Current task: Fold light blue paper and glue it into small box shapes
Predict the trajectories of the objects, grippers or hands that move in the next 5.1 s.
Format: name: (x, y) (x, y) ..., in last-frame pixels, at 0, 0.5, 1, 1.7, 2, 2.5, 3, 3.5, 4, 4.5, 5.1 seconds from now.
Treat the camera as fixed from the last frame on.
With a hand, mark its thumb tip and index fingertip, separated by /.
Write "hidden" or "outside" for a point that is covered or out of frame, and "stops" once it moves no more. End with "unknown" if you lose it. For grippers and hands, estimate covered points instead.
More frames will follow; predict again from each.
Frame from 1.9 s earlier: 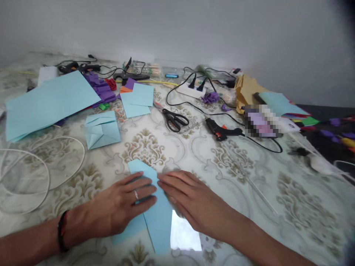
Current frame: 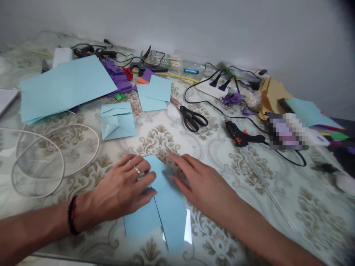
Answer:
partly folded light blue paper: (155, 199) (159, 189) (161, 184) (167, 206) (167, 201) (153, 181) (155, 179) (157, 179) (160, 178) stops
left hand: (153, 187)/(152, 181) (159, 210)/(160, 171) (141, 162)/(145, 162) (152, 198)/(169, 195) (158, 227)/(170, 220) (144, 199)/(166, 191) (152, 202)/(162, 197) (147, 190)/(161, 189) (148, 191)/(162, 184) (147, 189)/(148, 191) (142, 187)/(150, 186)
right hand: (171, 173)/(165, 157) (174, 178)/(178, 172) (174, 182)/(168, 176) (174, 171)/(159, 157) (177, 167)/(160, 158) (173, 163)/(169, 152) (179, 167)/(177, 168) (175, 177)/(170, 178) (170, 192)/(165, 180) (164, 204)/(164, 187) (189, 177)/(178, 174)

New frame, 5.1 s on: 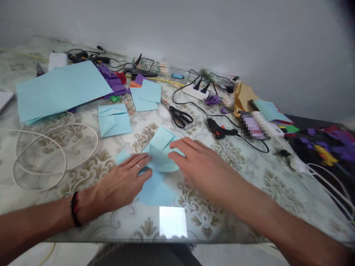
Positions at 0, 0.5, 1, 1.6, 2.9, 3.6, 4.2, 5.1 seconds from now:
partly folded light blue paper: (155, 168) (156, 166) (160, 170) (159, 170) (153, 165) (158, 166) (155, 160) (155, 157)
left hand: (140, 177)/(146, 175) (142, 178)/(151, 172) (142, 182)/(159, 175) (142, 183)/(158, 176) (147, 178)/(147, 169) (149, 181)/(154, 171) (149, 180)/(152, 169) (149, 180)/(151, 169)
right hand: (178, 163)/(169, 162) (175, 141)/(155, 142) (165, 148)/(159, 148) (157, 138)/(157, 140) (159, 173)/(157, 175) (162, 167)/(152, 156) (156, 149)/(153, 134) (155, 162)/(149, 158)

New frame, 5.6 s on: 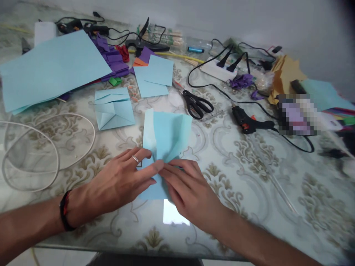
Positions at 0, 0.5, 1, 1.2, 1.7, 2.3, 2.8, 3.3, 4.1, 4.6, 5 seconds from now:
partly folded light blue paper: (161, 155) (162, 155) (165, 155) (165, 155) (164, 156) (162, 157) (163, 157) (164, 156) (159, 165) (156, 174) (157, 181)
left hand: (152, 176)/(158, 165) (155, 176)/(160, 163) (154, 178)/(163, 164) (154, 177)/(162, 166) (152, 173)/(161, 165) (144, 158)/(152, 159) (147, 163)/(161, 155) (148, 159)/(156, 154) (149, 156)/(154, 151) (141, 141)/(139, 123) (137, 152)/(145, 126)
right hand: (168, 180)/(157, 171) (167, 182)/(159, 167) (167, 179)/(160, 170) (168, 179)/(161, 166) (167, 179)/(159, 164) (164, 179)/(157, 163) (167, 176)/(159, 162) (164, 174)/(160, 161) (158, 172)/(155, 163) (148, 174)/(152, 164) (149, 166)/(151, 167)

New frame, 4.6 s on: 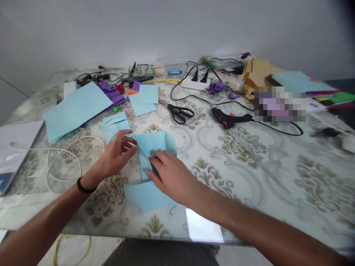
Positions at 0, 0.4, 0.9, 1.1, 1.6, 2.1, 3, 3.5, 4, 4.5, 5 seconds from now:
partly folded light blue paper: (152, 171) (154, 177) (154, 175) (153, 174) (150, 176) (155, 183) (161, 181) (162, 182) (165, 182) (163, 180) (161, 177)
left hand: (137, 148)/(134, 136) (134, 155)/(139, 137) (132, 159)/(139, 140) (133, 154)/(139, 149) (132, 163)/(140, 143) (141, 172)/(144, 150) (146, 165)/(147, 162) (146, 162)/(148, 163) (151, 165)/(150, 159) (152, 165)/(149, 160) (149, 164)/(146, 160)
right hand: (146, 172)/(150, 166) (148, 168)/(148, 168) (146, 168)/(143, 170) (144, 172)/(138, 166) (141, 182)/(143, 171) (153, 192)/(151, 181) (155, 179)/(151, 167) (151, 184)/(151, 166) (156, 192)/(156, 174) (161, 198)/(161, 183) (170, 205)/(163, 190)

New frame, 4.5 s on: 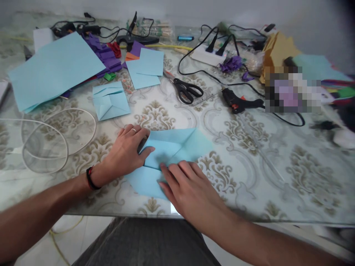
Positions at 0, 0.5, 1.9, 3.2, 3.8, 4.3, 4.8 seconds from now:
partly folded light blue paper: (162, 163) (160, 159) (157, 150) (157, 148) (156, 146) (153, 145) (149, 146)
left hand: (151, 147)/(148, 140) (147, 145)/(145, 141) (147, 154)/(156, 160) (142, 161)/(143, 156) (138, 158)/(139, 157) (135, 154)/(126, 159) (133, 139)/(131, 124)
right hand: (160, 180)/(160, 165) (170, 187)/(162, 172) (167, 171)/(160, 164) (159, 168)/(150, 150) (161, 164)/(149, 145) (157, 155)/(149, 151) (152, 151)/(139, 145)

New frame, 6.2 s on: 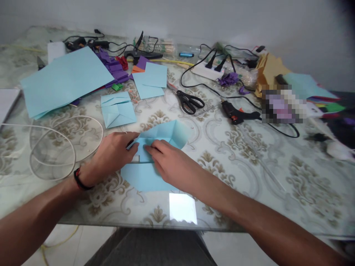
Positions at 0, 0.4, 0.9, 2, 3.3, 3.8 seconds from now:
partly folded light blue paper: (153, 156) (159, 158) (159, 167) (160, 167) (163, 168) (161, 167)
left hand: (135, 143)/(134, 146) (137, 143)/(142, 138) (135, 150)/(147, 143) (148, 170)/(163, 156) (163, 171)/(181, 160) (166, 174)/(181, 160)
right hand: (156, 158)/(144, 152) (178, 144)/(176, 129) (187, 152)/(172, 149) (176, 175)/(168, 153) (200, 181)/(189, 163) (187, 156)/(173, 143)

